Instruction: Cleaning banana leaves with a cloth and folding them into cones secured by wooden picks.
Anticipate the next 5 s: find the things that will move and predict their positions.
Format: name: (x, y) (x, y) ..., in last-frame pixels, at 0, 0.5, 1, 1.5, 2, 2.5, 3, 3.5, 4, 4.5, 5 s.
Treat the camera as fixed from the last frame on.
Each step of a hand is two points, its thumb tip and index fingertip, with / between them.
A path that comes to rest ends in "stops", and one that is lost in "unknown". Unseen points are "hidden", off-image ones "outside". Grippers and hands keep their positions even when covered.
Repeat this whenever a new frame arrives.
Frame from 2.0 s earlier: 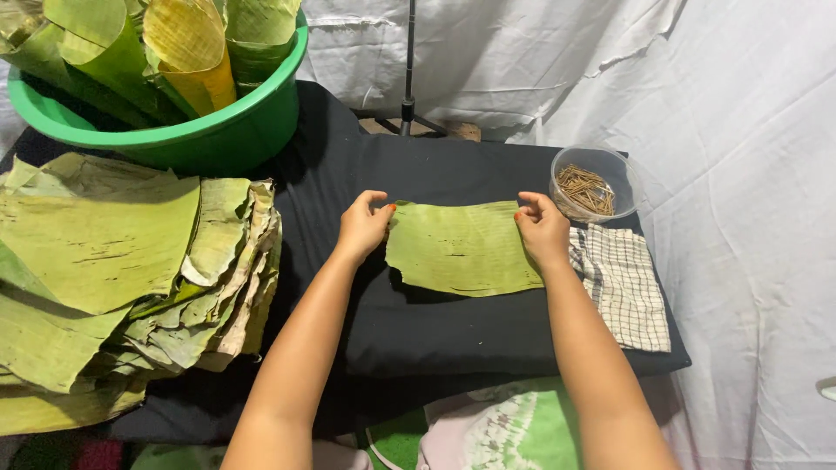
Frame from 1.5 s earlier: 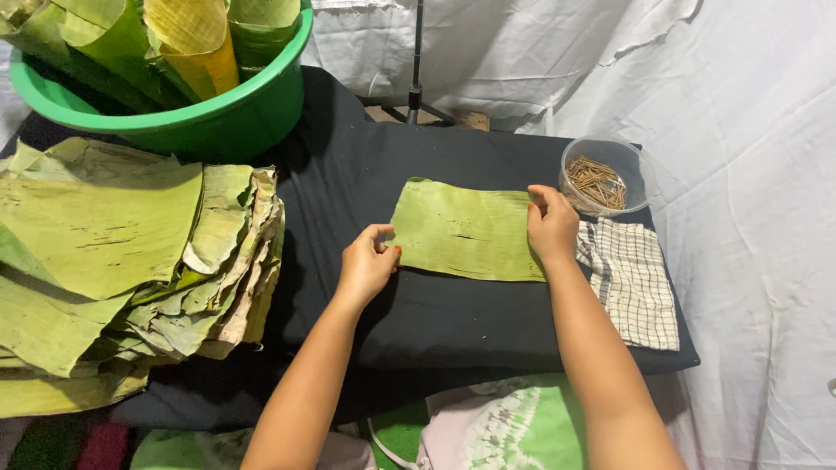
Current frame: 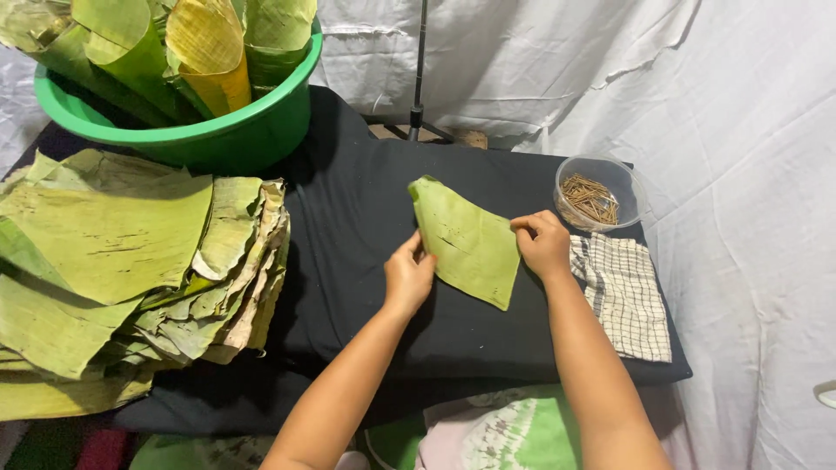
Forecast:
green banana leaf piece: (466, 243) (457, 233) (466, 238) (474, 250) (472, 246) (475, 231) (464, 223) (494, 228) (493, 241) (502, 243) (493, 218)
left hand: (431, 254)/(424, 226) (418, 229)/(415, 205) (419, 231)/(438, 208) (440, 243)/(454, 221) (421, 298)/(444, 284) (424, 238)/(424, 235) (406, 211)/(404, 196) (472, 259)/(467, 206) (474, 274)/(479, 262) (487, 265)/(494, 259) (483, 248)/(493, 235)
right hand: (520, 227)/(513, 222) (515, 240)/(509, 231) (517, 239)/(511, 229) (507, 235)/(494, 231) (505, 237)/(494, 232) (512, 231)/(496, 233) (499, 235)/(497, 236) (507, 249)/(506, 245) (514, 260)/(516, 260) (526, 254)/(517, 251) (532, 235)/(545, 207)

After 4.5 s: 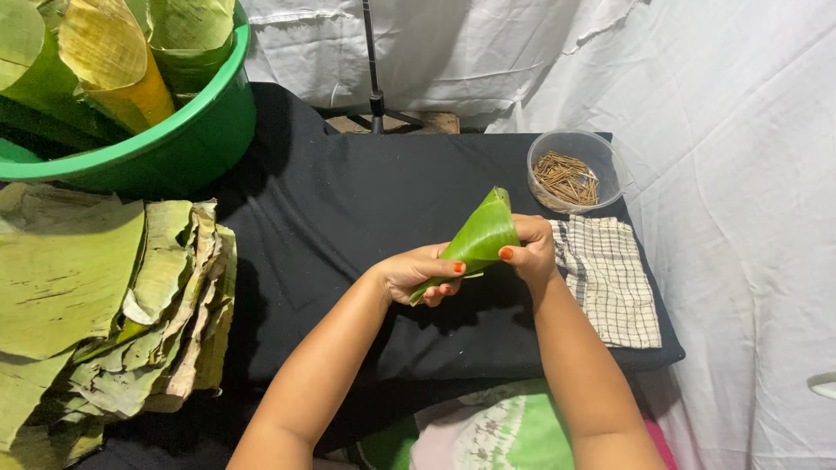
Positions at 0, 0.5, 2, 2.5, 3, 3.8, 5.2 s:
green banana leaf piece: (477, 240) (465, 215) (478, 206) (476, 200) (463, 198) (470, 196) (458, 212)
left hand: (463, 266)/(471, 257) (456, 249)/(467, 232) (456, 217)/(466, 201) (470, 245)/(457, 211) (462, 246)/(455, 208) (468, 214)/(457, 162) (463, 204)/(466, 202)
right hand: (503, 252)/(494, 247) (507, 231)/(519, 198) (467, 235)/(505, 171) (468, 234)/(506, 170) (468, 234)/(489, 183) (471, 238)/(485, 193) (480, 231)/(472, 204)

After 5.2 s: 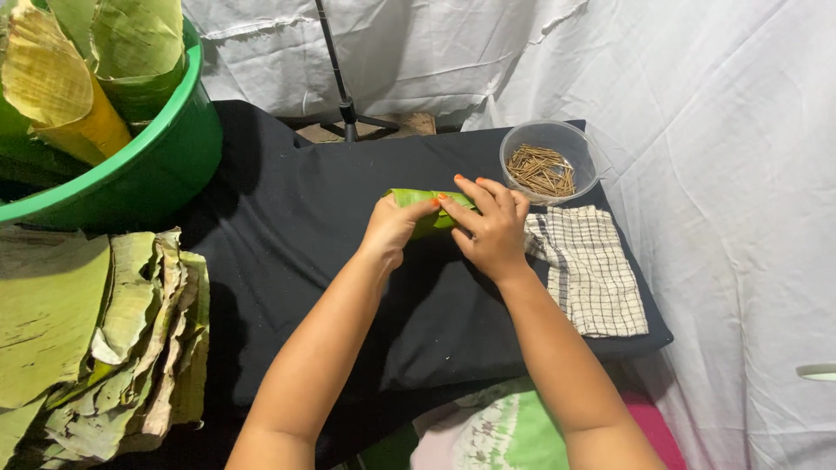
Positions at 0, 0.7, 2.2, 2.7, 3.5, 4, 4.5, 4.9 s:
green banana leaf piece: (430, 210) (459, 181) (462, 176) (463, 174) (466, 175) (463, 175) (467, 176) (470, 177)
left hand: (434, 202)/(438, 199) (460, 183)/(440, 186) (467, 178)/(448, 183) (467, 179)/(447, 181) (472, 180)/(453, 183) (462, 178)/(448, 177) (465, 179)/(452, 174) (469, 181)/(455, 176)
right hand: (453, 228)/(442, 201) (592, 183)/(605, 174) (518, 173)/(516, 162) (486, 186)/(485, 180) (488, 185)/(489, 183) (489, 189)/(483, 182) (487, 186)/(485, 183) (487, 184)/(497, 185)

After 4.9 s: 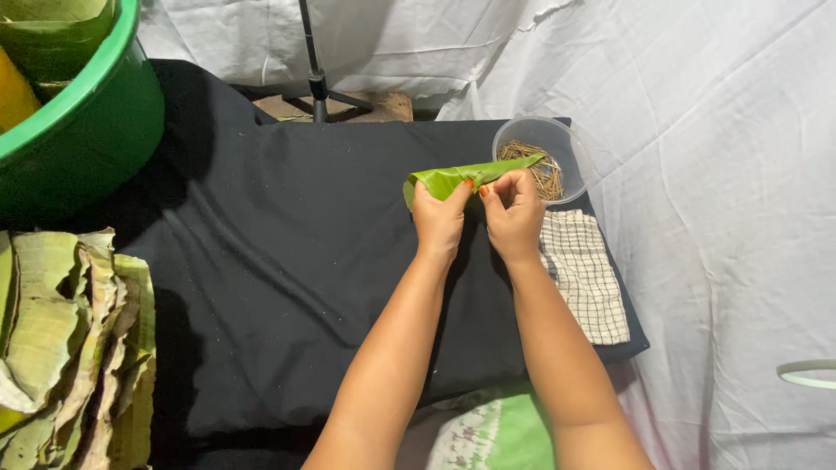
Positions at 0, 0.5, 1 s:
green banana leaf piece: (468, 176) (472, 175) (463, 150)
left hand: (467, 180)/(451, 173) (472, 179)/(457, 167) (432, 167)/(405, 149)
right hand: (486, 185)/(497, 187) (531, 169)/(569, 148) (530, 180)/(533, 175)

